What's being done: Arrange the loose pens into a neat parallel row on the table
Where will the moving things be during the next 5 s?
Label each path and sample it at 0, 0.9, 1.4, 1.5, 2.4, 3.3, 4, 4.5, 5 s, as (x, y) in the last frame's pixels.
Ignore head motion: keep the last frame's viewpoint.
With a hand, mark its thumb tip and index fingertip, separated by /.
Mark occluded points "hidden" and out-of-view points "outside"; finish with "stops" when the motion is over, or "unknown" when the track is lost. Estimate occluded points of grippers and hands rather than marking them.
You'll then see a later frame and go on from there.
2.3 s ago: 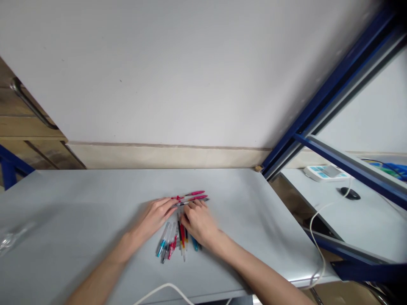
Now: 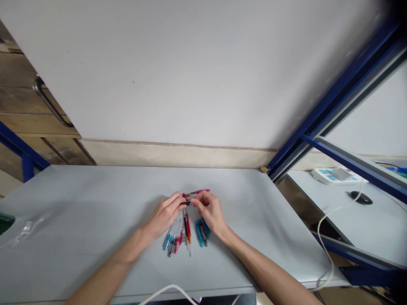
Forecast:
clear pen barrel with blue grip: (182, 204) (185, 204) (185, 204) (185, 205) (186, 204) (185, 204) (153, 210) stops
blue pen top: (207, 228) (207, 228) (207, 228) (207, 228) (207, 228) (207, 228) (207, 228) (207, 216) (211, 212)
right hand: (192, 199)/(196, 205) (183, 229)/(188, 225) (186, 228)/(185, 228) (185, 228)/(183, 227) (185, 229)/(181, 233) (194, 200)/(192, 200) (194, 200)/(193, 202) (211, 235)/(203, 216) (211, 219)/(214, 214)

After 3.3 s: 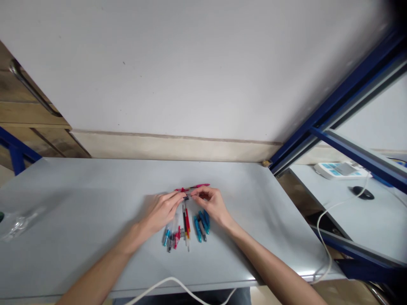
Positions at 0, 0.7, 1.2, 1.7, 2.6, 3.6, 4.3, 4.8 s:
clear pen barrel with blue grip: (184, 199) (150, 205) (148, 205) (148, 205) (150, 206) (150, 207) hidden hidden
blue pen top: (207, 219) (207, 219) (207, 214) (211, 210) (196, 198) (193, 200) stops
left hand: (181, 198)/(188, 197) (186, 205)/(187, 205) (184, 204)/(187, 205) (181, 202)/(189, 200) (187, 204)/(189, 205) (184, 203)/(187, 203) (181, 200)/(191, 190) (184, 199)/(189, 196)
right hand: (193, 196)/(191, 196) (193, 196)/(192, 198) (210, 231)/(202, 211) (211, 215)/(214, 210) (197, 199)/(191, 197) (196, 201)/(189, 200) (194, 196)/(189, 197) (197, 190)/(197, 203)

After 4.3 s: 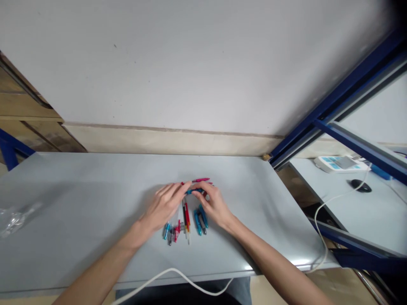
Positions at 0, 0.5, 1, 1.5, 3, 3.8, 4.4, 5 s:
blue pen top: (193, 191) (192, 192) (193, 192) (191, 193) (194, 192) (198, 192) (205, 191) (205, 190)
left hand: (180, 195)/(191, 185) (184, 194)/(188, 191) (183, 193)/(186, 190) (185, 196)/(188, 194) (184, 194)/(184, 196) (187, 197)/(187, 197) (183, 196)/(184, 195) (182, 193)/(183, 194)
right hand: (194, 190)/(189, 191) (197, 185)/(197, 198) (192, 194)/(186, 188) (193, 190)/(193, 200) (196, 186)/(199, 198) (201, 190)/(195, 191) (209, 191)/(205, 191) (207, 191)/(204, 189)

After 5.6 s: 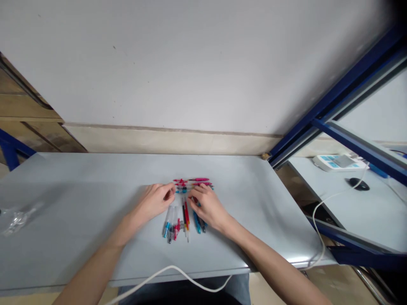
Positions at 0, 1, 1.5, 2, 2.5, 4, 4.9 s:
clear pen barrel with blue grip: (167, 223) (178, 197) (180, 197) (182, 196) (183, 194) (183, 191) (174, 183)
red ink refill: (188, 216) hidden hidden (191, 218) (197, 190) (189, 190) (181, 187)
left hand: (170, 193)/(173, 196) (180, 193)/(175, 195) (185, 196)/(180, 196) (181, 192)/(182, 194) (184, 196)/(187, 195) (179, 193)/(185, 189) (175, 183)/(174, 190)
right hand: (189, 198)/(189, 201) (188, 199)/(189, 201) (187, 198)/(188, 198) (189, 198)/(191, 203) (202, 176)/(201, 183) (193, 188)/(193, 195) (183, 223)/(183, 214)

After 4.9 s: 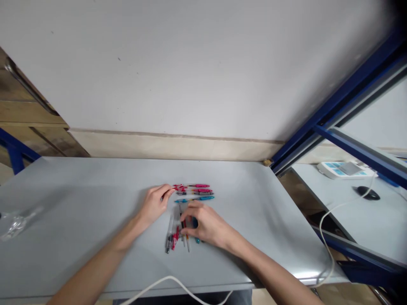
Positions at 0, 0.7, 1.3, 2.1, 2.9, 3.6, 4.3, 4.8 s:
clear pen barrel with blue grip: (173, 190) (177, 194) (178, 196) (181, 198) (182, 197) (182, 198) (180, 199) (186, 205)
red ink refill: (180, 193) (181, 193) (181, 195) (186, 198) (190, 198) (189, 198) hidden hidden
blue pen top: (204, 224) (204, 224) (204, 224) (204, 224) (206, 208) (200, 191) (188, 199) (195, 204)
left hand: (174, 190)/(173, 197) (176, 193)/(177, 200) (177, 195)/(177, 201) (180, 200)/(181, 204) (180, 200)/(182, 205) (179, 199)/(181, 203) (182, 202)/(187, 194) (187, 207)/(197, 195)
right hand: (182, 231)/(182, 222) (183, 232)/(181, 229) (194, 199)/(196, 194) (192, 198)/(191, 199) (205, 219)/(199, 201) (206, 183)/(202, 190) (195, 199)/(190, 198) (199, 192)/(205, 210)

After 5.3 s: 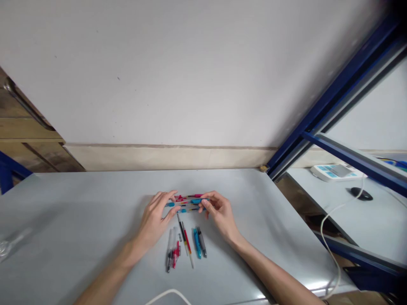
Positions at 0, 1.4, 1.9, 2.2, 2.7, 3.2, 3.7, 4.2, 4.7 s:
clear pen barrel with blue grip: (178, 204) (189, 196) (181, 207) stops
blue pen top: (197, 202) (210, 193) (203, 202) (203, 202) (199, 208) (206, 205) (202, 207) (207, 207) (207, 207)
left hand: (178, 205)/(180, 195) (177, 204)/(180, 201) (181, 210)/(181, 205) (182, 210)/(180, 214) (172, 207)/(181, 207) (164, 211)/(172, 220) (161, 219)/(163, 229) (171, 228)/(162, 239) (171, 224)/(163, 234)
right hand: (202, 199)/(201, 199) (215, 187)/(216, 198) (205, 197)/(208, 208) (206, 197)/(207, 205) (202, 200)/(211, 214) (209, 200)/(220, 213) (203, 212)/(208, 211) (178, 221)/(180, 221) (180, 220)/(178, 218)

